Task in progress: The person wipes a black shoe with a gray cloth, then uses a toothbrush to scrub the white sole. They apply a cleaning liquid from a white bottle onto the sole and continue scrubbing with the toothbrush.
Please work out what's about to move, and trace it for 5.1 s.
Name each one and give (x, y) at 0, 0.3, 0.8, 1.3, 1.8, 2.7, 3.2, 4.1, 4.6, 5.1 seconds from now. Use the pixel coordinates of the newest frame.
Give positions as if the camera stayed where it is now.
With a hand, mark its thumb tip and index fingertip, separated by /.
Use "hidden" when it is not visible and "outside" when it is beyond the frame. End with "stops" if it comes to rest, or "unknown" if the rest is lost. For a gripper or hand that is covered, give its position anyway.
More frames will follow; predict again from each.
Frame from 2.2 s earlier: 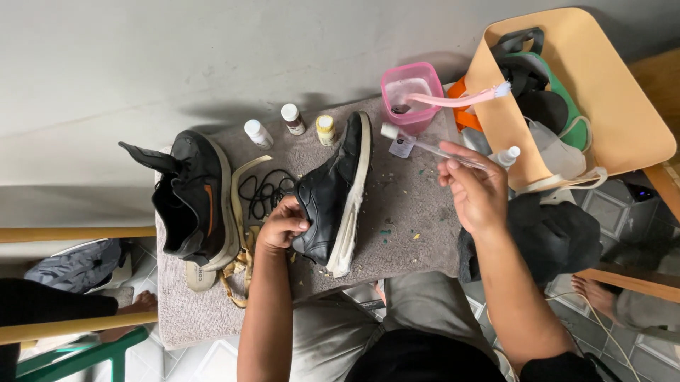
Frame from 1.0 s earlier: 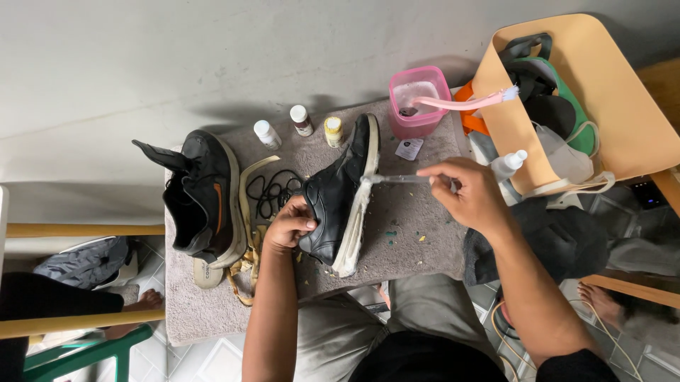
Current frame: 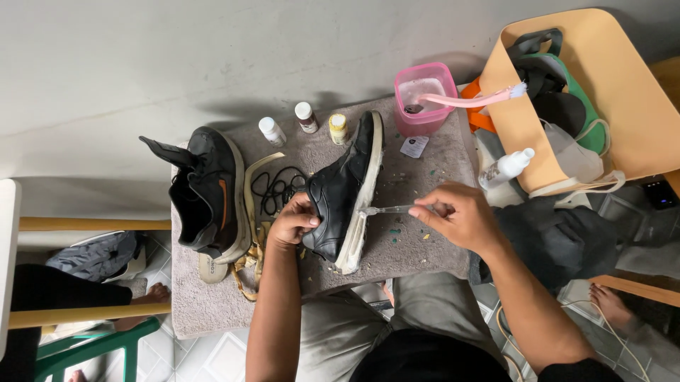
clear toothbrush: (408, 209) (411, 209) (407, 216) (405, 218) (405, 218) (408, 216) (409, 218) (411, 202) (405, 222) (404, 234)
right hand: (415, 206)/(418, 200) (411, 218)/(413, 210) (409, 224)/(411, 220) (409, 227)/(409, 221) (410, 229)/(410, 223) (411, 227)/(411, 223) (412, 229)/(411, 227) (415, 208)/(418, 202) (406, 232)/(406, 229) (408, 241)/(411, 236)

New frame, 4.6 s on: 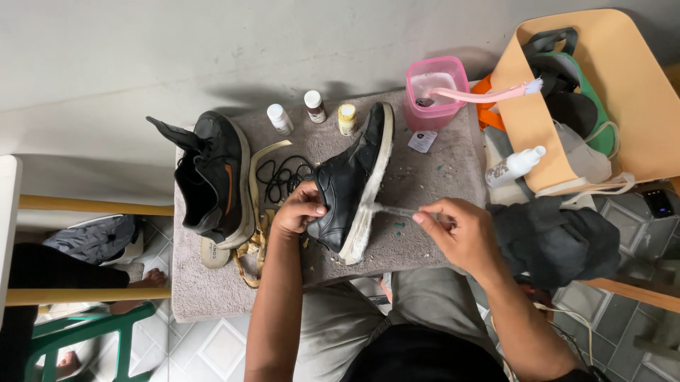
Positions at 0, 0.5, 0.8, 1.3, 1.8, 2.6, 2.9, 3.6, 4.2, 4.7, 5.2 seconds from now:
clear toothbrush: (414, 213) (414, 225) (409, 240) (403, 231) (401, 248) (405, 244) (417, 208) (429, 168) (435, 155) (433, 160) (460, 96)
right hand: (415, 223)/(415, 220) (418, 231)/(421, 227) (417, 233)/(418, 228) (411, 229)/(414, 225) (412, 239)/(413, 234) (415, 234)/(414, 228) (421, 219)/(422, 214) (434, 176)/(437, 174) (440, 162)/(443, 160) (446, 151)/(450, 148) (457, 98)/(457, 95)

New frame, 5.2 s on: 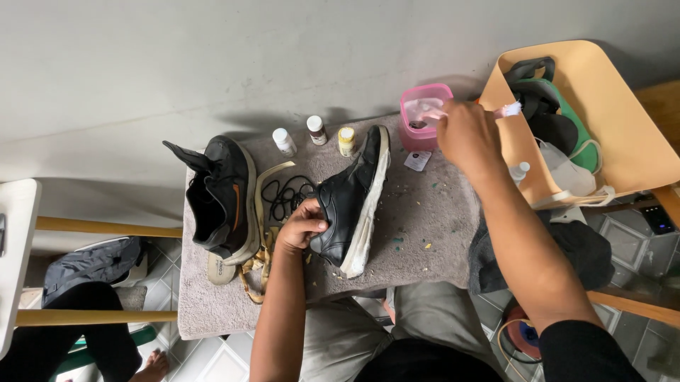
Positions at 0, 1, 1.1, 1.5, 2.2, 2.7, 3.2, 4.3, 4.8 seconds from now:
clear toothbrush: (448, 117) (410, 161) (411, 175) (412, 148) (408, 146) (419, 182) (409, 155) (415, 180) (403, 147)
left hand: (327, 226)/(341, 204) (336, 231)/(348, 206) (336, 231)/(347, 207) (334, 234)/(345, 211) (337, 234)/(343, 220) stops
right hand: (446, 119)/(445, 116) (417, 173)/(410, 159) (418, 188)/(409, 173) (417, 157)/(412, 145) (412, 153)/(407, 144) (427, 186)/(418, 173) (412, 166)/(406, 153) (419, 190)/(412, 177) (405, 156)/(401, 145)

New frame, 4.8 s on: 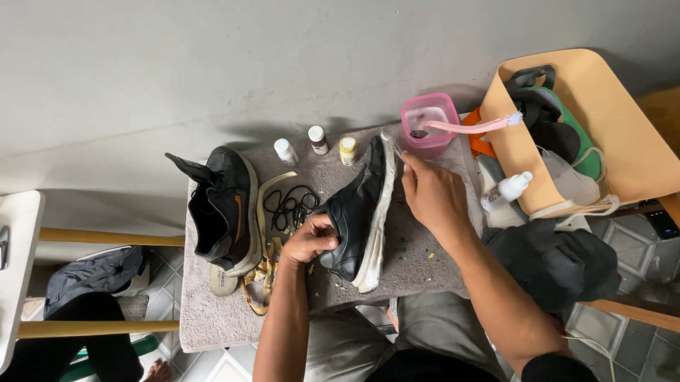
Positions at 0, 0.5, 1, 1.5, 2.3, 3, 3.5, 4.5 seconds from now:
clear toothbrush: (405, 159) (419, 229) (409, 287) (417, 248) (412, 249) (414, 238) (421, 222) (408, 258)
right hand: (407, 168)/(403, 156) (428, 244)/(414, 227) (426, 290)/(410, 279) (435, 259)/(422, 247) (430, 250)/(413, 242) (431, 244)/(415, 235) (436, 228)/(421, 217) (425, 258)/(409, 252)

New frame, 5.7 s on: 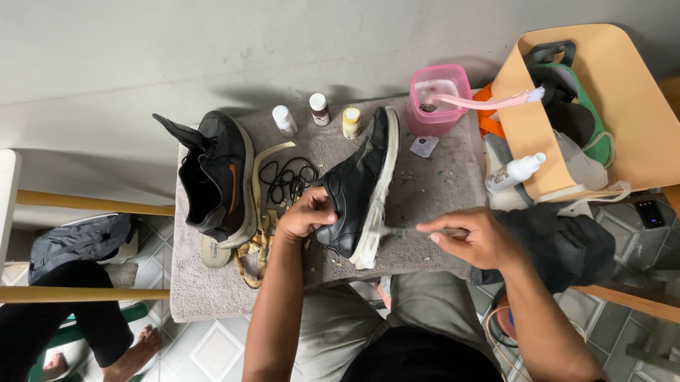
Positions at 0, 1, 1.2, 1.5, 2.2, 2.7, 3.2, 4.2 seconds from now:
clear toothbrush: (420, 231) (420, 218) (418, 216) (419, 215) (418, 224) (417, 243) (414, 244) (414, 253)
right hand: (438, 231)/(422, 223) (436, 217)/(424, 210) (435, 215)/(422, 208) (435, 213)/(422, 206) (434, 223)/(421, 217) (431, 249)/(417, 242) (425, 263)/(405, 254) (423, 255)/(408, 248)

